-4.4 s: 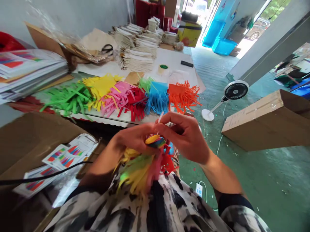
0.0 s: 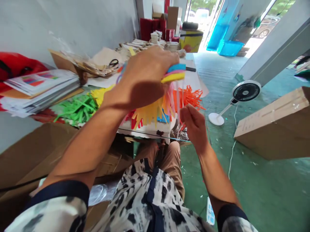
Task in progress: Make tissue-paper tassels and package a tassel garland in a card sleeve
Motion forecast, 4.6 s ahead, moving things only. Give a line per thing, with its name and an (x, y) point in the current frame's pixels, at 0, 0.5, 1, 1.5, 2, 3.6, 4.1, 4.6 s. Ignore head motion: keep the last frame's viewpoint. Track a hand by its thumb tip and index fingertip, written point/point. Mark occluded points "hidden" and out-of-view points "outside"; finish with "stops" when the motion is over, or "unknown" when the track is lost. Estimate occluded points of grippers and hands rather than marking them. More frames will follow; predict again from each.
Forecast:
multicolored tissue tassel garland bundle with white ribbon: (151, 97) (145, 97) (154, 104) (165, 146) (169, 148) (155, 146) (146, 135) (151, 136)
left hand: (174, 75)/(171, 71) (162, 81)/(162, 80) (172, 97)/(172, 98) (183, 141)/(181, 139) unknown
right hand: (183, 110)/(181, 121) (183, 129)/(183, 117) (201, 116)/(190, 128) (180, 126)/(184, 126) (170, 132)/(176, 130) (159, 129)/(162, 129) (159, 136)/(158, 137) (170, 147)/(173, 151)

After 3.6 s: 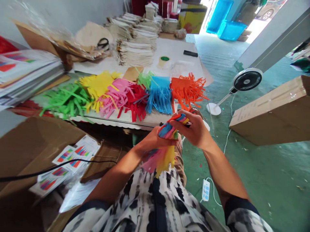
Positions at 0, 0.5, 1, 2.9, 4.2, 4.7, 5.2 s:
multicolored tissue tassel garland bundle with white ribbon: (165, 140) (154, 128) (159, 130) (154, 140) (144, 136) (138, 120) (151, 131)
left hand: (175, 142)/(173, 134) (153, 114)/(156, 117) (163, 131)/(168, 129) (156, 139)/(157, 140) (152, 137)/(155, 139) (139, 118)/(139, 115) (153, 128)/(152, 126)
right hand: (171, 122)/(173, 123) (167, 129)/(166, 130) (183, 142)/(186, 146) (164, 142)/(166, 148) (161, 138)/(164, 143) (157, 167)/(155, 172) (168, 125)/(168, 130)

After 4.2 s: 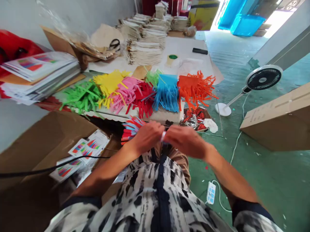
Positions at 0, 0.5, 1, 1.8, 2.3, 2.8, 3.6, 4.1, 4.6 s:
multicolored tissue tassel garland bundle with white ribbon: (150, 131) (144, 116) (156, 128) (152, 135) (145, 136) (150, 137) (158, 133) (189, 105) (181, 98)
left hand: (158, 134)/(160, 136) (145, 115)/(146, 112) (159, 124)/(158, 122) (158, 134)/(158, 133) (150, 136)/(152, 137) (151, 135)/(152, 129) (166, 129)/(168, 119) (124, 189)/(142, 166) unknown
right hand: (166, 135)/(169, 140) (162, 163)/(159, 167) (173, 123)/(173, 128) (155, 169)/(153, 177) (158, 151)/(157, 155) (152, 143)/(153, 149) (171, 122)/(160, 116) (195, 104)/(194, 100) (156, 109)/(151, 105)

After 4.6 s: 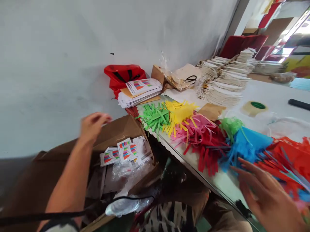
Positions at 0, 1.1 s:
right hand: (242, 182)/(233, 169) (201, 184)/(194, 174)

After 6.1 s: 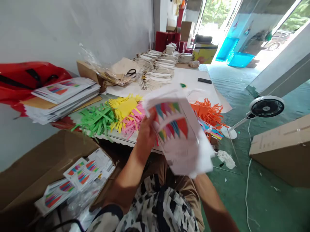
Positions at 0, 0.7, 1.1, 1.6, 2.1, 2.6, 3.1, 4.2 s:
white card sleeve printed with tassels: (177, 134) (177, 121) (174, 149) (204, 173) (199, 174) (191, 162) (190, 153) (186, 155)
left hand: (156, 113)/(158, 110) (153, 118)/(141, 104) (183, 138)/(179, 120) (218, 194)/(229, 161) (196, 141)/(192, 136) (196, 142)/(190, 134) (197, 140)/(194, 130) (191, 138)/(187, 133)

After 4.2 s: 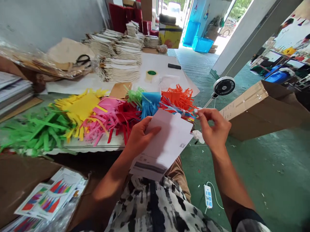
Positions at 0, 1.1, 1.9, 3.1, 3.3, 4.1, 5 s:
white card sleeve printed with tassels: (161, 145) (164, 142) (157, 136) (161, 114) (167, 111) (173, 161) (172, 171)
left hand: (162, 128)/(159, 123) (166, 129)/(165, 125) (159, 119)/(157, 115) (138, 113)/(134, 101) (153, 130)/(151, 114) (158, 116)/(159, 107) (164, 132)/(169, 128)
right hand: (202, 114)/(197, 113) (181, 129)/(180, 131) (173, 119)/(180, 106) (177, 119)/(177, 106) (177, 118)/(174, 113) (187, 116)/(191, 100) (189, 131)/(187, 130)

